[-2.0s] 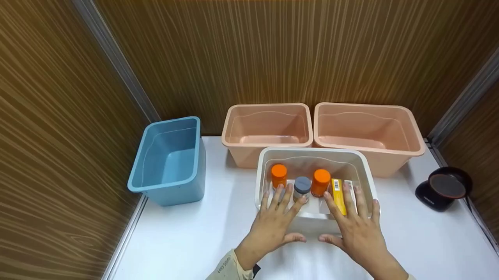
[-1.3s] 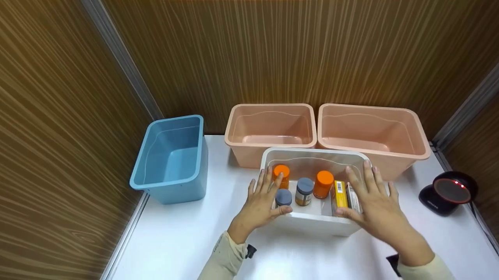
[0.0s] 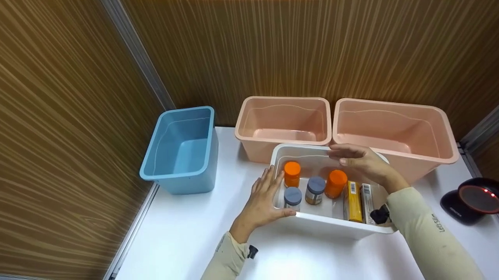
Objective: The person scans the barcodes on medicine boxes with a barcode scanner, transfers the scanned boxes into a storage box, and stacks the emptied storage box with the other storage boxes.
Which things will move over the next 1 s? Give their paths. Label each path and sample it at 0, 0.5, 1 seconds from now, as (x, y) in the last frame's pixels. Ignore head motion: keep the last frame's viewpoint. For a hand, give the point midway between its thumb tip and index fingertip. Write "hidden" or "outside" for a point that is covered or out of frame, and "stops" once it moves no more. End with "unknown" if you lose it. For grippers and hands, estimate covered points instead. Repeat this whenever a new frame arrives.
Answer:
right hand: (339, 154) (339, 160) (335, 165)

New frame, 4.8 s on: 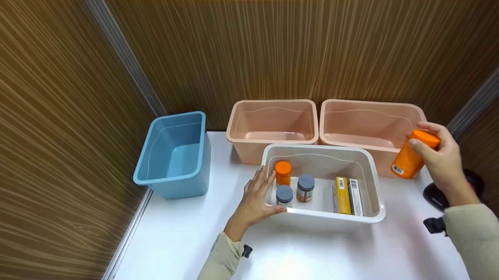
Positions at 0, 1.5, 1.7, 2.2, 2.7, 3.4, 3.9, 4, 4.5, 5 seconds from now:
orange medicine bottle: (413, 154) (446, 180) (443, 178) (455, 181) (459, 187) (463, 179) (457, 176) (453, 183) (451, 188) (452, 191)
right hand: (418, 132) (450, 157) (443, 157) (458, 163) (460, 169) (468, 160) (462, 159) (458, 165) (453, 171) (457, 170)

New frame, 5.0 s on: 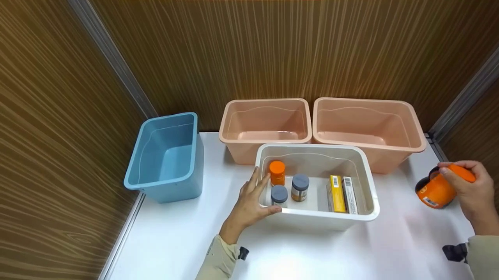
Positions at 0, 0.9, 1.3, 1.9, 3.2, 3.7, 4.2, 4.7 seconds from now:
orange medicine bottle: (444, 187) (453, 179) (456, 185) (455, 180) (449, 180) (434, 166) (409, 148) (369, 132)
right hand: (448, 165) (463, 160) (462, 162) (466, 161) (458, 161) (442, 149) (412, 131) (368, 118)

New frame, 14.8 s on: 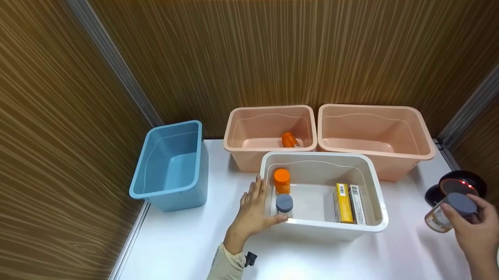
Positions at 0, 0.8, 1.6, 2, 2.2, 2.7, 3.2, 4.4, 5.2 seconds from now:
gray-capped medicine bottle: (450, 213) (449, 207) (466, 198) (464, 195) (464, 194) (464, 201) (461, 200) (416, 153) (355, 132)
right hand: (460, 197) (459, 191) (480, 177) (479, 177) (478, 179) (477, 186) (476, 185) (421, 139) (356, 123)

